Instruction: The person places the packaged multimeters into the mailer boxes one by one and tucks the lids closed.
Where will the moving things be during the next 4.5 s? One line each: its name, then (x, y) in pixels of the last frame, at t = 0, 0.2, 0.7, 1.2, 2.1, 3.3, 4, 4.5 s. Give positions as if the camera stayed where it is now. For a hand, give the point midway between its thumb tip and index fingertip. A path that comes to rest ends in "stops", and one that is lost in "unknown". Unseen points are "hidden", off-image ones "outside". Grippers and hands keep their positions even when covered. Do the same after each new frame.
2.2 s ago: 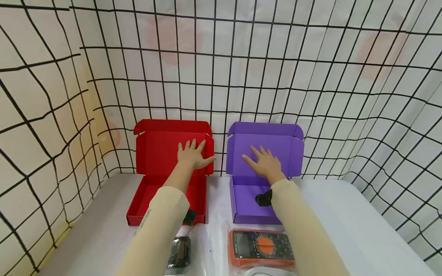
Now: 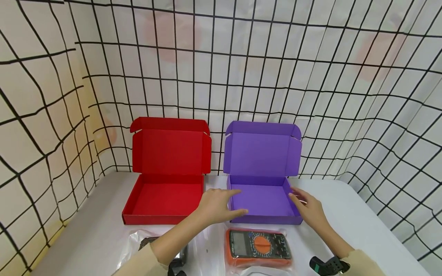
left hand: (247, 201) (248, 207) (252, 226) (258, 238) (254, 247) stops
right hand: (293, 190) (295, 192) (302, 198) (302, 200) (301, 203) stops

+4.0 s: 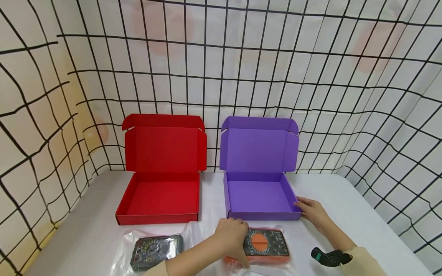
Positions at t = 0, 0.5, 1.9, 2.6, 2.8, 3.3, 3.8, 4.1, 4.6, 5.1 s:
orange multimeter in clear plastic bag: (256, 246) (256, 246) (265, 213) (263, 202) (262, 197) (260, 191) (259, 188) (260, 187) stops
left hand: (248, 249) (250, 247) (259, 215) (258, 205) (257, 200) (256, 194) (256, 192) (257, 190) (258, 185) (260, 185)

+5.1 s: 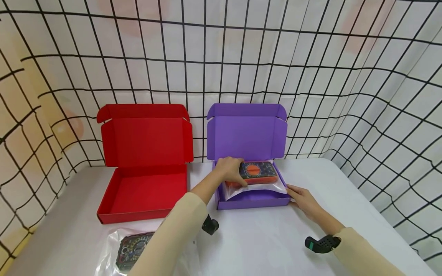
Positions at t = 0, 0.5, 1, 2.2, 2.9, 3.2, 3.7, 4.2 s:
left hand: (249, 174) (246, 180) (247, 179) (214, 151) (211, 139) (212, 140) (214, 137) (219, 137)
right hand: (288, 187) (286, 186) (285, 186) (291, 175) (292, 155) (292, 152) (289, 137) (286, 137)

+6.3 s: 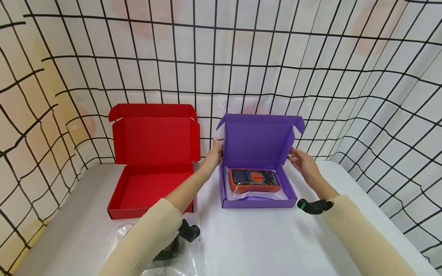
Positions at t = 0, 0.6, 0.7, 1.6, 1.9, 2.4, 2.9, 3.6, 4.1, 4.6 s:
purple mailer box: (256, 164) (257, 166) (257, 167) (258, 171) (258, 172) (259, 175) (259, 180) (258, 183) stops
left hand: (225, 141) (223, 146) (223, 146) (225, 150) (225, 151) (229, 158) (232, 162) (230, 171) (231, 178) (231, 183)
right hand: (296, 149) (299, 153) (299, 153) (301, 157) (302, 158) (301, 160) (300, 166) (299, 175) (295, 181) (294, 185)

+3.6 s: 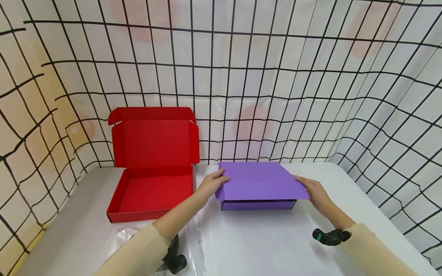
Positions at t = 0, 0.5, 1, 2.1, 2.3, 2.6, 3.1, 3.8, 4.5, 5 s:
left hand: (229, 172) (230, 180) (230, 185) (230, 191) (230, 193) (229, 198) (229, 205) (230, 208) stops
right hand: (298, 177) (294, 182) (293, 186) (294, 190) (296, 193) (298, 195) (299, 202) stops

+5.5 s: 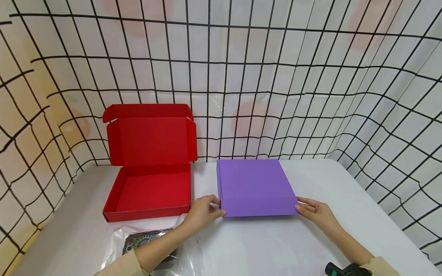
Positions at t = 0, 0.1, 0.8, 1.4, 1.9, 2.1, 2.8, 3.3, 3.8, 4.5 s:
left hand: (226, 209) (226, 209) (226, 184) stops
right hand: (299, 201) (299, 201) (295, 196) (294, 197) (293, 198) (292, 197) (292, 199) (292, 200) (292, 200) (290, 193)

